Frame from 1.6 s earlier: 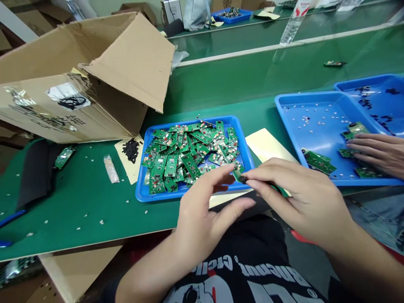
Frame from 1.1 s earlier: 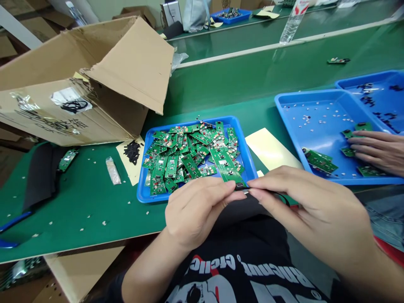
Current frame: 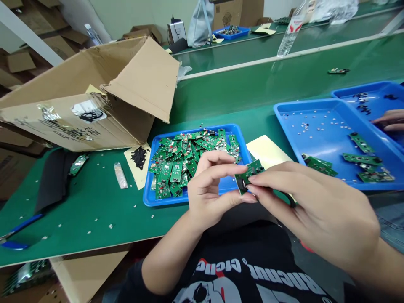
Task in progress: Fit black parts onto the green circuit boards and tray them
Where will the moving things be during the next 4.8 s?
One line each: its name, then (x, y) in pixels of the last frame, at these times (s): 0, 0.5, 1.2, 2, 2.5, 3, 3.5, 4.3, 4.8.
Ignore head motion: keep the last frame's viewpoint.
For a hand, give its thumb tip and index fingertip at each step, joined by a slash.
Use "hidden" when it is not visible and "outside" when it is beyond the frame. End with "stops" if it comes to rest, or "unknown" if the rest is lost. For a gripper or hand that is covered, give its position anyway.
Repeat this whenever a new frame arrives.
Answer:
green circuit board: (250, 176) (251, 203) (230, 179) (223, 187) (231, 177) (222, 167) (221, 164) (223, 169) (221, 168)
black foam strip: (246, 182) (241, 173) (244, 170) (241, 186) (245, 183) (241, 181) (238, 176) (239, 184) (239, 186)
left hand: (261, 205)/(250, 173) (242, 179)/(239, 158) (228, 175)/(235, 164) (232, 181)/(233, 179) (237, 185)/(227, 161) (234, 195)/(238, 190) (230, 188)/(233, 184) (235, 196)/(233, 192) (229, 193)/(230, 189)
right hand: (259, 185)/(251, 196) (255, 176)/(251, 186) (256, 174)/(255, 173) (250, 185)/(240, 190) (250, 185)/(242, 190) (252, 182)/(240, 184) (247, 178)/(244, 183) (252, 179)/(246, 185) (253, 193)/(251, 208)

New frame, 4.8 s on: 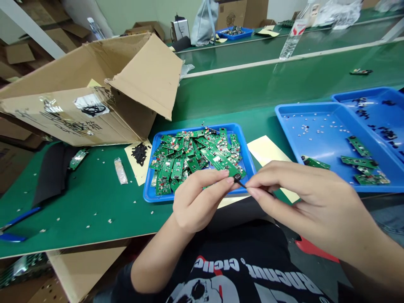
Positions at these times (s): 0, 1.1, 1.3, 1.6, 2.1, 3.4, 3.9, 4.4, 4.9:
green circuit board: (224, 164) (223, 157) (220, 161) (224, 164) (250, 154) (249, 169) (260, 155) (265, 166) (271, 180)
black foam strip: (241, 182) (248, 176) (248, 175) (245, 175) (241, 185) (251, 168) (251, 160) (251, 161) (258, 165)
left hand: (232, 189)/(233, 184) (222, 185)/(238, 177) (221, 188)/(240, 180) (220, 189)/(240, 185) (251, 200)/(246, 180) (247, 171)/(258, 164) (251, 168)/(259, 154) (254, 169)/(255, 156) (254, 168)/(263, 161)
right hand: (256, 189)/(253, 203) (264, 181)/(261, 191) (265, 173)/(263, 186) (260, 170)/(257, 182) (254, 181)/(249, 192) (263, 167)/(261, 178) (265, 164)/(257, 169) (263, 163)/(259, 168) (280, 149)/(278, 152)

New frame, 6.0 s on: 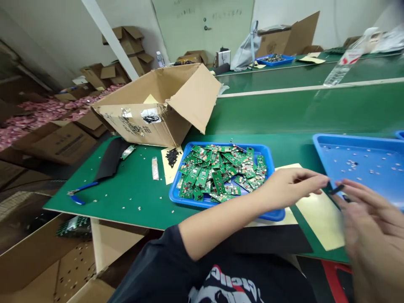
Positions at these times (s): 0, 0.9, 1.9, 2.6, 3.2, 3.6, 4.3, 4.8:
black foam sheet with yellow backing: (265, 234) (265, 234) (265, 234) (263, 232) (264, 233) (262, 230) (253, 239) (248, 236)
left hand: (325, 184)/(335, 187) (174, 159)/(173, 159) (217, 242)/(217, 237) (226, 239)/(229, 226) (226, 238)/(226, 231) (222, 240)/(225, 240) (226, 251)/(230, 250) (226, 254)/(228, 254)
right hand: (339, 199)/(343, 189) (259, 197)/(256, 185) (231, 225)/(228, 229) (241, 237)/(233, 237) (232, 236)/(228, 237) (237, 241)/(231, 239) (230, 250)/(227, 246) (228, 249)/(226, 249)

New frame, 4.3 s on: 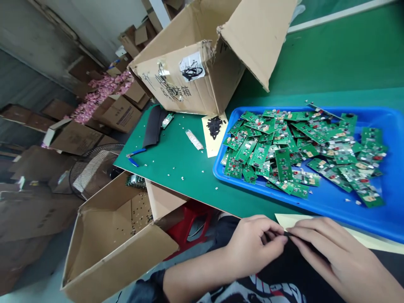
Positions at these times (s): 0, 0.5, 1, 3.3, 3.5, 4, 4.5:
green circuit board: hidden hidden hidden (294, 149) (328, 189) (398, 252) (402, 263)
black foam strip: (286, 234) (284, 237) (320, 211) hidden outside outside outside
black foam sheet with yellow backing: (344, 248) (342, 249) outside outside stops
left hand: (286, 243)/(289, 241) (284, 244)/(284, 244) (280, 229)/(291, 222) (292, 155)/(291, 148) (325, 168)/(332, 161) outside outside
right hand: (296, 246)/(286, 237) (295, 247)/(289, 243) (330, 216)/(319, 216) unknown

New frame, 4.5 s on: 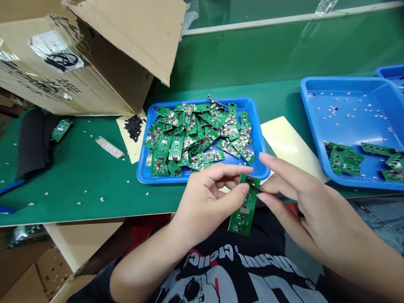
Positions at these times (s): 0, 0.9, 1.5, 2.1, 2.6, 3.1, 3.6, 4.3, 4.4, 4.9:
green circuit board: (244, 206) (243, 204) (239, 219) (237, 225) (238, 199) (238, 176) (244, 170) (263, 196) (273, 182) (254, 194)
black foam strip: (260, 192) (279, 193) (299, 180) (263, 213) (261, 190) (255, 186) (256, 187) (267, 198) (263, 188) (258, 169)
left hand: (252, 188)/(257, 174) (253, 184)/(261, 179) (259, 208)/(272, 180) (260, 223)/(272, 168) (255, 238)/(252, 184) (231, 175)/(252, 183) (233, 181)/(245, 183) (262, 205)/(268, 185) (276, 213)/(277, 172) (254, 190)/(270, 177)
right hand: (265, 191)/(247, 160) (267, 185)/(246, 155) (285, 196)/(289, 207) (266, 197)/(258, 214) (264, 174)/(256, 184) (265, 188)/(265, 197) (268, 183)/(270, 197) (282, 193)/(271, 210) (282, 186)/(275, 209) (282, 169)/(258, 159)

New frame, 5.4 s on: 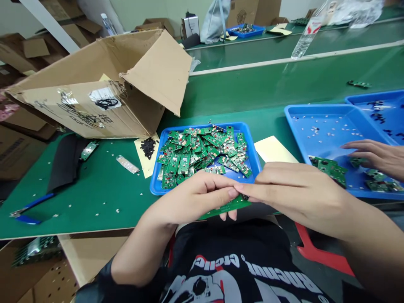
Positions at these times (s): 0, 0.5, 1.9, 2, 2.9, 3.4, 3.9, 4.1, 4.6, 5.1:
green circuit board: (227, 206) (229, 166) (227, 165) (228, 166) (239, 176) (261, 193) (314, 189) (314, 194) (340, 177) (345, 167)
black foam strip: (245, 197) (243, 181) (245, 182) (245, 182) (241, 177) (253, 170) (318, 170) hidden hidden hidden
left hand: (241, 191)/(259, 202) (239, 191)/(240, 184) (227, 193)/(233, 189) (227, 194)/(234, 190) (245, 191)/(248, 161) (248, 176)/(260, 166) (316, 172)/(322, 171) (324, 177)/(325, 175) (347, 166)/(344, 162) (245, 167)/(249, 168)
right hand: (257, 194)/(237, 191) (247, 180)/(241, 185) (258, 181)/(260, 189) (256, 179)/(257, 188) (251, 184)/(247, 193) (257, 173)/(256, 189) (322, 171)/(321, 177) (358, 175)/(368, 182) (348, 186)/(364, 184) (308, 177)/(308, 175)

